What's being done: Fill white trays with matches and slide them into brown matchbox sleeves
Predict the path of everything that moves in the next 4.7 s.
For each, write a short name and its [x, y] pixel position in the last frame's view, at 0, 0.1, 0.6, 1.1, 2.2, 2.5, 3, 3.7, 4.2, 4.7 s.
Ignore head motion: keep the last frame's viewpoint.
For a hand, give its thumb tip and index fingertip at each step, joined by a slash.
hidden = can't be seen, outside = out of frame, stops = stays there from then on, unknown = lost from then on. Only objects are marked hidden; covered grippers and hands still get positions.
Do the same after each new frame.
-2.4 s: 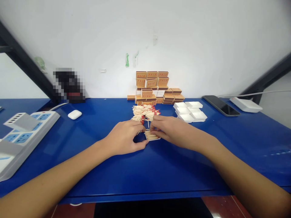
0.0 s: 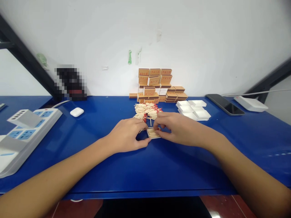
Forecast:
right hand: [159, 131]/[159, 133] [160, 131]/[160, 133] [160, 130]/[162, 133] [156, 130]/[158, 133] [154, 129]/[157, 132] [156, 127]/[158, 132] [168, 118]/[168, 119] [160, 119]/[164, 123] [158, 127]/[159, 130] [157, 121]/[153, 122]

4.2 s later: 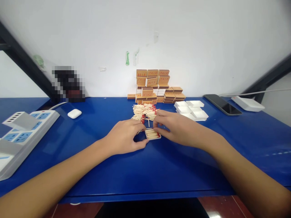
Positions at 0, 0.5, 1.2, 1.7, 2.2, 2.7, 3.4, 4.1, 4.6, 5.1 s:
small bunch of matches: hidden hidden [158, 124] [157, 124] [159, 124] [157, 124] [157, 124] [159, 124] [153, 135] [152, 136]
right hand: [156, 128]/[157, 132] [155, 122]/[151, 123] [157, 117]/[159, 119] [160, 123]/[163, 126] [162, 120]/[165, 124] [158, 124]/[164, 125] [159, 124]/[163, 123] [161, 124]/[166, 128] [155, 133]/[158, 136] [154, 135]/[157, 137]

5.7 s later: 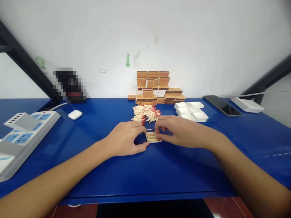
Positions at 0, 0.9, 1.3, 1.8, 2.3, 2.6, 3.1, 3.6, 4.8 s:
left hand: [148, 143]/[145, 138] [147, 142]/[144, 138] [148, 143]/[146, 137] [148, 143]/[143, 138] [147, 143]/[145, 136] [148, 143]/[145, 137] [147, 142]/[145, 137] [147, 143]/[146, 137] [148, 139]/[148, 131]
right hand: [160, 135]/[161, 136] [158, 134]/[159, 137] [158, 133]/[159, 136] [156, 136]/[159, 138] [158, 136]/[161, 139] [158, 134]/[160, 140] [159, 134]/[159, 138] [161, 135]/[159, 137] [177, 96]/[185, 99]

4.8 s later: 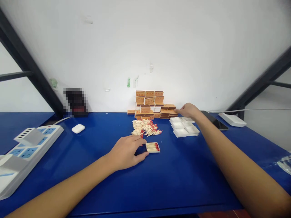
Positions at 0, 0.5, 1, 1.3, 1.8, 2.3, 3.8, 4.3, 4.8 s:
white matchbox tray: [153, 148] [153, 148] [154, 147] [156, 142] [156, 131] [155, 130] [154, 127] [153, 125] hidden
brown matchbox sleeve: [173, 108] [168, 111] [143, 130] [144, 133] [142, 131] [141, 130] [141, 128] [143, 126] [144, 124]
left hand: [147, 153]/[147, 144] [145, 137]/[141, 126] [143, 137]/[141, 128] [143, 139]/[142, 128] [142, 138]/[141, 129] [141, 138]/[142, 128] [140, 133]/[143, 125] [141, 131]/[143, 123] [142, 127]/[144, 121]
right hand: [172, 111]/[180, 114] [170, 106]/[177, 115] [154, 149]/[155, 140] [159, 147]/[160, 141] [160, 135]/[158, 127] [160, 133]/[157, 126] [158, 129]/[157, 123] [156, 127]/[156, 121] [149, 132]/[149, 121]

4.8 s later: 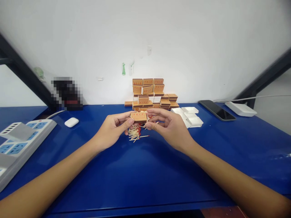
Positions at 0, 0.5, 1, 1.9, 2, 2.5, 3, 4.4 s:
brown matchbox sleeve: [139, 116] [137, 116] [136, 114] [133, 110] [121, 104] [116, 104] [119, 103] [121, 104]
white matchbox tray: [183, 124] [183, 124] [183, 124] [183, 124] [183, 124] [183, 124] [181, 123] [157, 141]
left hand: [136, 120]/[141, 113] [136, 119]/[138, 111] [136, 119]/[138, 109] [130, 114]/[132, 107] [121, 107]/[120, 102] [117, 104]/[115, 102] [124, 108]/[121, 104] [155, 154]/[151, 138]
right hand: [145, 125]/[145, 113] [142, 131]/[144, 104] [140, 134]/[145, 104] [147, 123]/[144, 114] [150, 120]/[146, 114] [153, 120]/[148, 121] [173, 109]/[172, 112] [165, 150]/[162, 141]

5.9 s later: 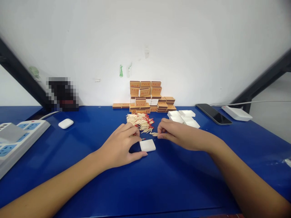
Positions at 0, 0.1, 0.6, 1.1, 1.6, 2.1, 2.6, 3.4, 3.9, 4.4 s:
small bunch of matches: [155, 134] [153, 136] [145, 146] [146, 149] [145, 149] [146, 149] [146, 150] [147, 153] stops
left hand: [147, 154]/[142, 144] [148, 154]/[142, 144] [148, 155]/[141, 146] [149, 156]/[141, 146] [149, 156]/[142, 145] [148, 155]/[141, 146] [148, 155]/[140, 146] [149, 159]/[142, 147] [147, 159]/[141, 149] [143, 159]/[136, 150]
right hand: [158, 134]/[162, 137] [157, 137]/[161, 140] [146, 148]/[150, 149] [149, 146]/[149, 147] [149, 147]/[151, 150] [151, 147]/[152, 150] [148, 147]/[153, 152] [157, 133]/[160, 137] [148, 142]/[151, 145] [148, 135]/[153, 139]

